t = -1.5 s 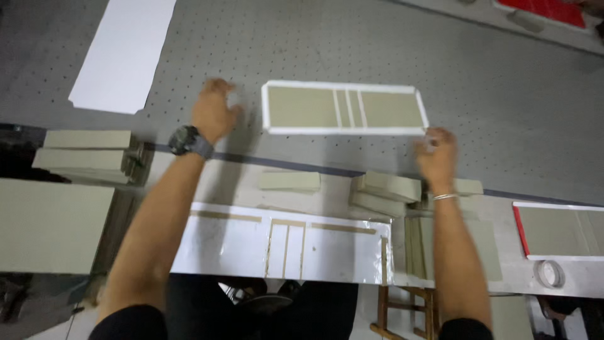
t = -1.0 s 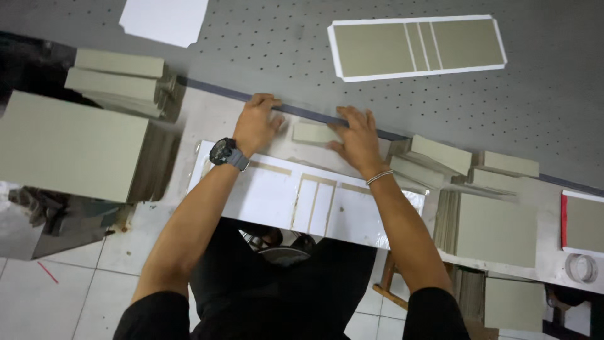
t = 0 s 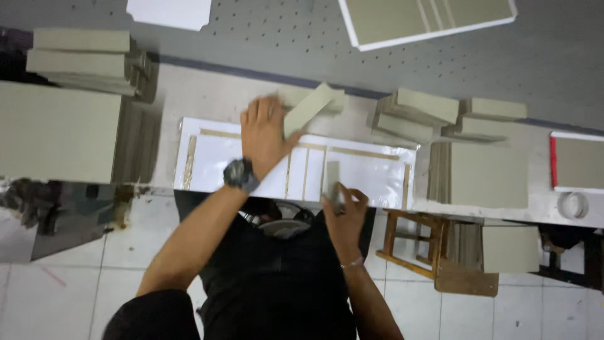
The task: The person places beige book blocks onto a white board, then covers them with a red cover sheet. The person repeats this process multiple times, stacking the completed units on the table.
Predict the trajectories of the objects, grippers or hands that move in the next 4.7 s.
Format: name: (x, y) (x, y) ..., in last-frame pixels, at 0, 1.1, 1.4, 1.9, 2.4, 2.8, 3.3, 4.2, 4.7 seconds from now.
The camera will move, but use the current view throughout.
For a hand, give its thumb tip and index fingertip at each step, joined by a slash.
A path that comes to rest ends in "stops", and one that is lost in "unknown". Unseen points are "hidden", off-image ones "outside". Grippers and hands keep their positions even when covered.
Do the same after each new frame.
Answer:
narrow grey spine strip: (308, 110) (298, 176) stops
narrow grey spine strip: (332, 179) (316, 178) stops
grey cardboard cover panel: hidden hidden hidden hidden hidden (502, 178) (391, 149) (243, 170) (243, 166)
grey cardboard cover panel: (489, 175) (489, 175) (489, 175) (487, 174) (488, 200) (572, 323) (401, 218) (369, 183) (364, 184)
left hand: (300, 136)/(282, 110) (305, 193)/(302, 152) (304, 194)/(302, 153) (368, 182)/(391, 152) (478, 182)/(497, 167) (467, 196)/(471, 191) (324, 167)/(379, 158) (226, 212)/(243, 197) (231, 207)/(246, 192)
right hand: (323, 199)/(340, 185) (312, 179)/(318, 159) (310, 175)/(318, 154) (476, 207)/(504, 184) (504, 247)/(511, 232) (545, 332)/(558, 331) (383, 252)/(389, 248) (369, 208)/(369, 216) (371, 157)/(384, 146)

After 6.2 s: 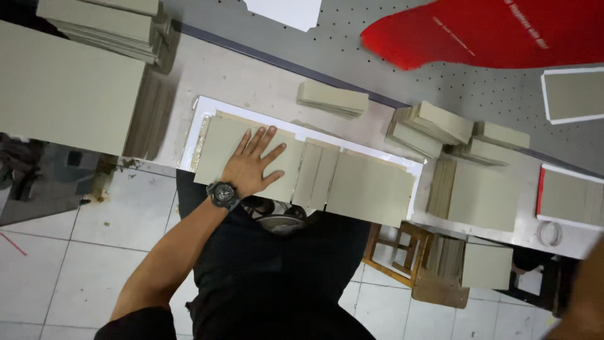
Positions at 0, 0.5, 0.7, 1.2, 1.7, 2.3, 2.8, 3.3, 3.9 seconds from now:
red cover sheet with white back: hidden hidden (465, 173) (323, 195) (315, 186) (314, 183) stops
left hand: (284, 174)/(286, 145) (333, 146)/(292, 117) (320, 146)/(313, 132) (209, 157)/(215, 133) (205, 150)/(212, 128) (208, 147)/(213, 125) (211, 148)/(210, 124) (227, 143)/(213, 127) (230, 144)/(216, 126)

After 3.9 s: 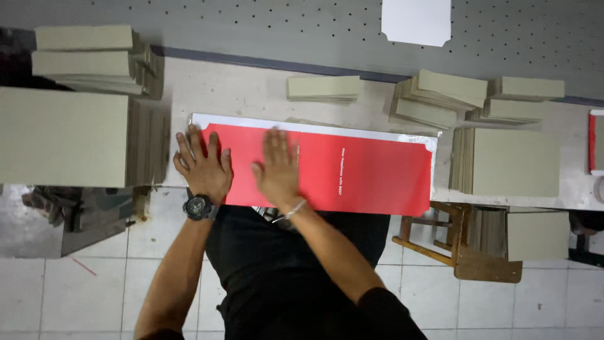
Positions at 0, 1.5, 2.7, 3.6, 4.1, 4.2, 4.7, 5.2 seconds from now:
red cover sheet with white back: (318, 170) (318, 170) hidden (523, 10) stops
narrow grey spine strip: hidden hidden hidden (302, 85) (311, 173) (311, 175) (310, 175) (312, 169)
narrow grey spine strip: hidden hidden hidden (334, 72) (336, 186) (332, 188) (329, 183) (329, 171)
left hand: (228, 150)/(213, 135) (235, 161)/(204, 136) unknown
right hand: (252, 161)/(265, 134) (320, 180)/(344, 149) outside (355, 96)/(354, 77) (335, 191)/(329, 197) (333, 194)/(328, 200) (337, 198)/(344, 200) (328, 167)/(332, 145)

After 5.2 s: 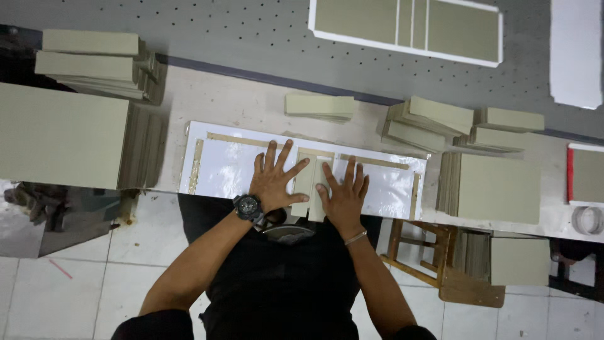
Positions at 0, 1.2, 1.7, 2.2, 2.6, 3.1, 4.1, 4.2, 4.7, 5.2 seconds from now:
grey cardboard cover panel: hidden hidden (493, 188) (353, 170) (237, 177) (244, 177) stops
grey cardboard cover panel: (499, 189) (523, 205) (594, 271) (443, 231) (380, 205) (374, 192) stops
left hand: (309, 200)/(308, 160) (464, 177)/(479, 166) (475, 210)/(487, 196) (340, 189)/(361, 184) (219, 210)/(239, 198) (226, 207)/(244, 195) (234, 201)/(249, 186) (242, 204)/(253, 184) (307, 188)/(309, 159) (302, 164)/(301, 137)
right hand: (319, 184)/(324, 163) (518, 239)/(518, 226) (579, 310)/(600, 303) (451, 263)/(449, 256) (377, 228)/(367, 220) (365, 219)/(358, 208) (282, 187)/(291, 164) (300, 180)/(305, 159) (349, 182)/(362, 164) (347, 176)/(368, 154)

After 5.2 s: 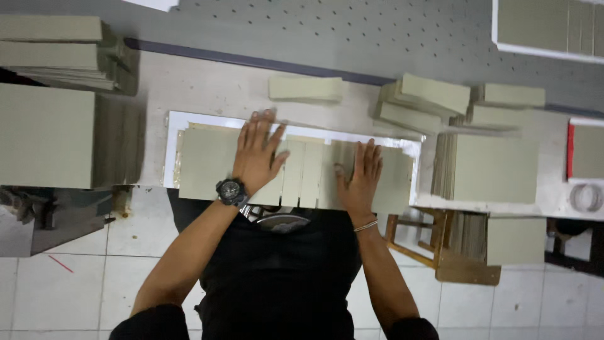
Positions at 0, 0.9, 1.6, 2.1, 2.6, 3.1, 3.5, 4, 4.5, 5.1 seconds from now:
red cover sheet with white back: (151, 4) (151, 4) outside outside (324, 177) (297, 181) (296, 178) (295, 179) (299, 174) (300, 174)
left hand: (287, 153)/(284, 125) (237, 130)/(215, 106) (229, 129)/(207, 103) (229, 64)/(212, 69) (188, 153)/(177, 142) (179, 146)/(190, 129) (180, 144)/(190, 129) (175, 148)/(185, 129) (196, 147)/(184, 128) (203, 146)/(182, 125)
right hand: (334, 164)/(356, 140) (159, 38)/outside outside unknown

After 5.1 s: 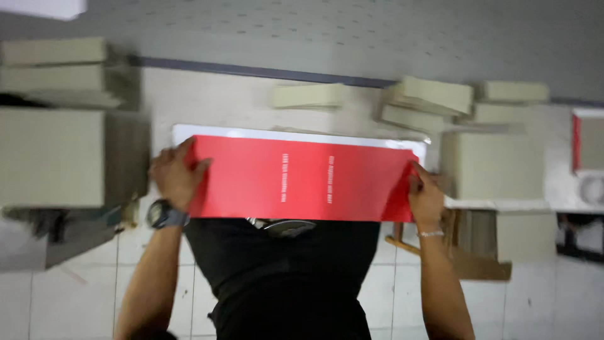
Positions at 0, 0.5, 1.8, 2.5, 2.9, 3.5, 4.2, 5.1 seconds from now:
narrow grey spine strip: hidden hidden hidden hidden (344, 103) (408, 1) stops
narrow grey spine strip: hidden hidden hidden hidden (374, 108) (426, 4) stops
grey cardboard cover panel: hidden hidden hidden hidden (244, 94) outside stops
grey cardboard cover panel: hidden hidden hidden hidden (468, 122) (476, 10) stops
red cover sheet with white back: (307, 179) (303, 178) (303, 178) (304, 177) (357, 104) (414, 2) stops
narrow grey spine strip: hidden hidden hidden hidden hidden hidden (274, 112) (292, 191)
narrow grey spine strip: hidden hidden hidden hidden hidden hidden (307, 95) (311, 197)
left hand: (210, 157)/(188, 137) (207, 159)/(146, 135) (205, 163)/(163, 135) (196, 198)/(205, 181) (177, 42)/(163, 8) (249, 46)/(242, 26) (279, 119)/(277, 108) (298, 191)/(290, 166)
right hand: (414, 176)/(418, 162) (216, 176)/(229, 145) (273, 170)/(291, 142) (413, 209)/(410, 198) (549, 101)/(568, 79) (354, 90)/(357, 66) (316, 116)/(324, 95) (306, 197)/(322, 185)

